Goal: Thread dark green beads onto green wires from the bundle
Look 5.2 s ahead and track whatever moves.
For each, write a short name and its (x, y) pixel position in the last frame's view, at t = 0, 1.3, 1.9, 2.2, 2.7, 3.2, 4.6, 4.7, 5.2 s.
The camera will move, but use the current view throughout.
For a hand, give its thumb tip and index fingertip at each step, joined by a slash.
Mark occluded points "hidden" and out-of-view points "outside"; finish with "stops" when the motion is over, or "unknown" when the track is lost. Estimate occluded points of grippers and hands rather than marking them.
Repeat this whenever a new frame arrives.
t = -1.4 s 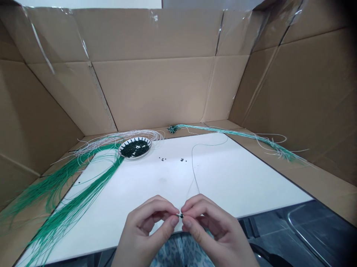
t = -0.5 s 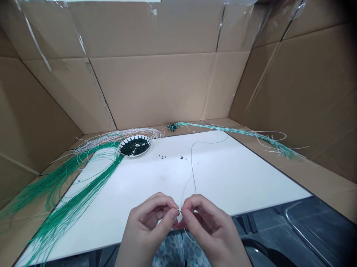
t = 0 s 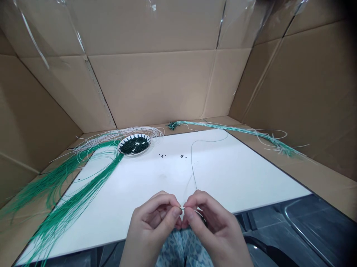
green and white wire pair with beads: (195, 182) (197, 186) (198, 187) (197, 188) (199, 188) (199, 188) (199, 185) (201, 184) (225, 186)
left hand: (183, 203)/(181, 213) (181, 204)/(174, 199) (184, 205)/(175, 202) (183, 205)/(175, 203) (180, 204)/(174, 204) (185, 208)/(176, 203) (176, 199)/(178, 210) (179, 202)/(180, 212) (187, 160)/(185, 155)
right hand: (181, 205)/(185, 215) (185, 213)/(185, 225) (186, 214)/(186, 226) unknown

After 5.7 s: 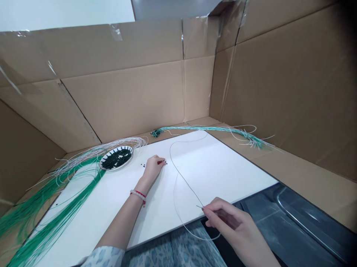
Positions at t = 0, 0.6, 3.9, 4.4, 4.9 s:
green and white wire pair with beads: (194, 194) (195, 192) (138, 198) (136, 196) (144, 195)
small bunch of dark green beads: (163, 162) hidden (111, 226) (105, 225) (122, 215)
left hand: (167, 161)/(166, 158) (171, 160)/(170, 158) (121, 222)/(127, 223) (116, 220)/(130, 224) unknown
right hand: (203, 207)/(205, 218) (196, 207)/(196, 213) (127, 231)/(112, 247) (129, 229)/(115, 237) (134, 216)/(127, 222)

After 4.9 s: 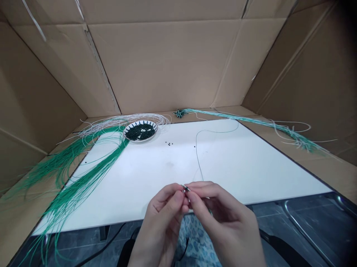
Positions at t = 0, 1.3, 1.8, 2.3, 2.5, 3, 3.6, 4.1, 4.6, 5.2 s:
green and white wire pair with beads: (201, 172) (214, 164) (224, 167) (225, 168) (221, 168) (216, 174) (211, 180) (214, 180) (213, 178) (212, 176)
small bunch of dark green beads: (186, 189) (212, 180) (219, 183) (214, 187) (214, 187) (193, 196) (192, 205) (194, 207) (195, 208) (197, 211)
right hand: (187, 192)/(184, 196) (212, 179)/(213, 187) (220, 183)/(221, 192) (215, 186)/(217, 194) (215, 186)/(217, 195) (203, 203)/(205, 212) (203, 214)/(204, 223) (204, 214)/(205, 223) (204, 215)/(208, 225) (200, 215)/(206, 227)

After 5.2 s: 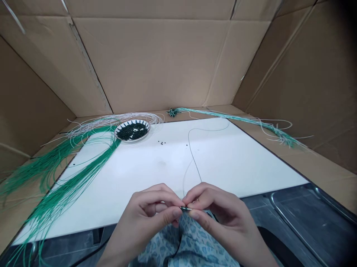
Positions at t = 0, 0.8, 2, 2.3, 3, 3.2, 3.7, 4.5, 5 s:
small bunch of dark green beads: (184, 209) (195, 202) (178, 193) (179, 195) (177, 195) (177, 194) (180, 197) (184, 208) (185, 210)
left hand: (186, 207)/(188, 213) (180, 196)/(184, 202) (187, 194)/(178, 188) (185, 195)/(179, 189) (171, 195)/(185, 186) (171, 195)/(185, 187) (176, 198)/(186, 190) (185, 207)/(187, 208) (185, 208)/(188, 210)
right hand: (187, 212)/(191, 224) (188, 205)/(187, 197) (186, 197)/(187, 205) (186, 199)/(187, 207) (184, 202)/(183, 207) (184, 200)/(182, 206) (185, 201)/(185, 207) (189, 210)/(187, 216) (190, 214)/(190, 220)

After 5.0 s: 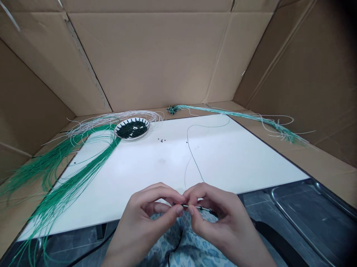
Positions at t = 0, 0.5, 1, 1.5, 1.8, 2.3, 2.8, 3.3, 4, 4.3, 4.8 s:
green and white wire pair with beads: (200, 174) (199, 174) (198, 169) (195, 168) (191, 168) (188, 169) (190, 171) stops
small bunch of dark green beads: (185, 205) (182, 205) (174, 194) (166, 183) (166, 184) (171, 186) (172, 187) (170, 188) (171, 190) (171, 190) (175, 194)
left hand: (185, 204)/(187, 206) (187, 203)/(184, 201) (181, 192)/(176, 189) (168, 178)/(161, 168) (169, 180)/(156, 166) (174, 181)/(163, 170) (175, 183)/(160, 172) (174, 182)/(159, 174) (176, 184)/(160, 176) (175, 186)/(161, 176) (177, 189)/(162, 174)
right hand: (190, 209)/(189, 215) (182, 204)/(179, 213) (181, 199)/(181, 193) (185, 193)/(185, 202) (179, 192)/(179, 203) (180, 190)/(183, 200) (180, 190)/(185, 202) (180, 192)/(184, 208) (182, 194)/(184, 208) (180, 194)/(185, 208) (176, 193)/(179, 204)

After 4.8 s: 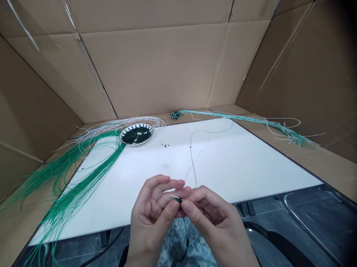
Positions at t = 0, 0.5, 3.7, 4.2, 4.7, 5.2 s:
green and white wire pair with beads: (196, 179) (195, 179) (187, 186) (190, 185) (192, 180) (191, 175)
small bunch of dark green beads: (179, 200) (172, 198) (172, 226) (174, 220) (183, 206) (180, 201)
left hand: (182, 195)/(167, 180) (174, 191)/(163, 175) (160, 211)/(159, 182) (165, 209)/(165, 181) (174, 201)/(177, 209) (174, 202)/(179, 207)
right hand: (180, 199)/(183, 210) (182, 204)/(187, 218) unknown

